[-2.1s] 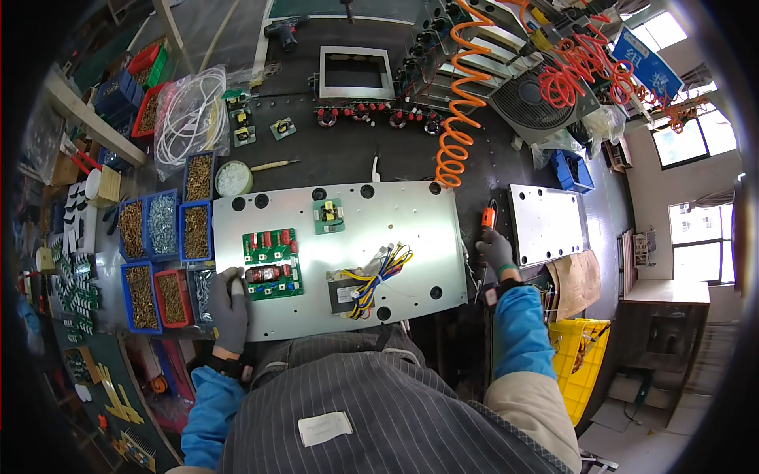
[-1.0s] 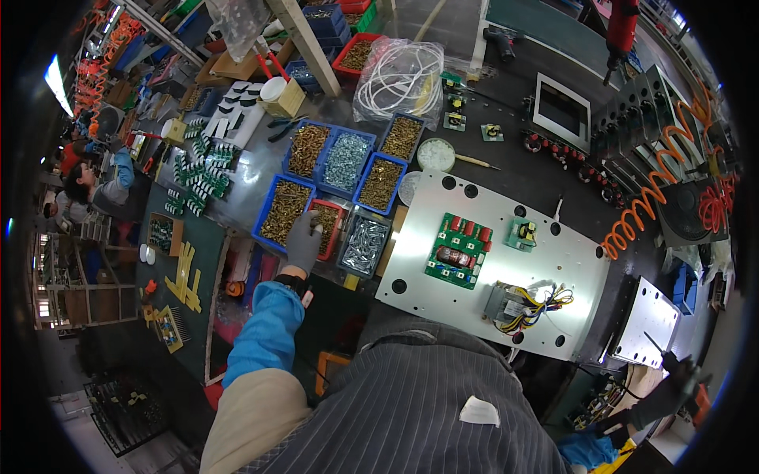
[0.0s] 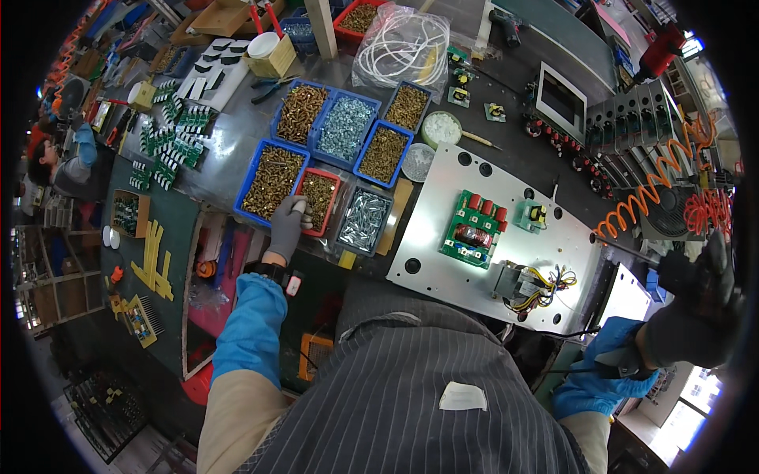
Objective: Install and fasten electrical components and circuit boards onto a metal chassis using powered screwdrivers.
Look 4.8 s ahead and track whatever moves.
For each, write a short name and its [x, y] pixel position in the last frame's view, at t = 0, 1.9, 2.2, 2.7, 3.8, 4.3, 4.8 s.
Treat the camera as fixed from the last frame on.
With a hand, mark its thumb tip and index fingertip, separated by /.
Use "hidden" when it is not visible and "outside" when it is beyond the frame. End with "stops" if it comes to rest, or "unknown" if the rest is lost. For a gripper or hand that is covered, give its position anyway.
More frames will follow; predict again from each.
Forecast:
orange electric screwdriver: hidden [613, 209] [606, 202] [595, 203] [623, 234] [612, 232] [600, 209]
small brass screws: [301, 207] hidden hidden hidden [459, 216] [452, 218] [441, 206]
left hand: [303, 203]/[309, 199] [441, 208]/[446, 214] [467, 238]/[468, 219] [459, 249]/[467, 231] [442, 205]/[456, 208] [444, 200]/[457, 218] [433, 194]/[447, 208]

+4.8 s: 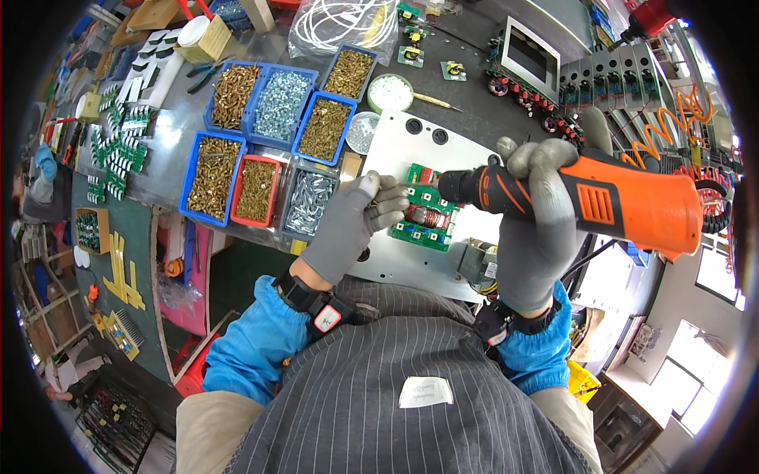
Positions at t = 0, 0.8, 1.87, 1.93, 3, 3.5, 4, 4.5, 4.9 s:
orange electric screwdriver: [581, 199] [533, 156] [545, 234] [535, 244] [521, 289] [579, 339] [575, 305] [556, 296] [538, 311]
small brass screws: [385, 186] hidden [381, 223] hidden hidden [418, 254] [422, 255] hidden hidden
left hand: [373, 175]/[394, 187] [372, 198]/[384, 200] [366, 208]/[386, 210] [356, 206]/[374, 206] [361, 208]/[377, 218] [405, 238]/[419, 251] [409, 253]/[421, 262] [391, 234]/[403, 240] [402, 212]/[419, 210]
right hand: [534, 166]/[567, 107] [456, 141]/[487, 100] [506, 210]/[551, 158] [486, 221]/[537, 167] [453, 262]/[531, 199] [563, 329]/[586, 297] [567, 290]/[596, 254] [512, 266]/[556, 240] [483, 274]/[535, 255]

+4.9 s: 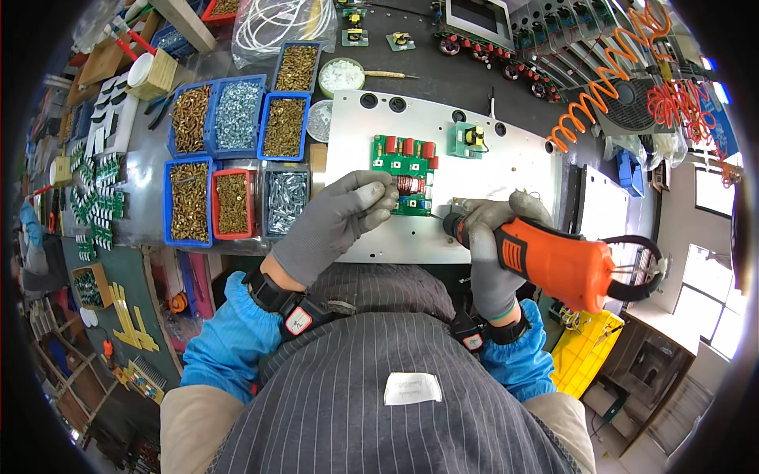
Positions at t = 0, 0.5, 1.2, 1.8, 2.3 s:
orange electric screwdriver: [536, 254] [522, 276] [540, 211] [557, 206] [656, 184]
left hand: [371, 186]/[390, 181] [395, 161]/[412, 169] [380, 170]/[402, 174] [385, 175]/[401, 178] [462, 148]/[476, 160]
right hand: [469, 228]/[518, 195] [454, 236]/[488, 205] [468, 204]/[493, 169] [486, 212]/[517, 138] [653, 177]/[663, 123]

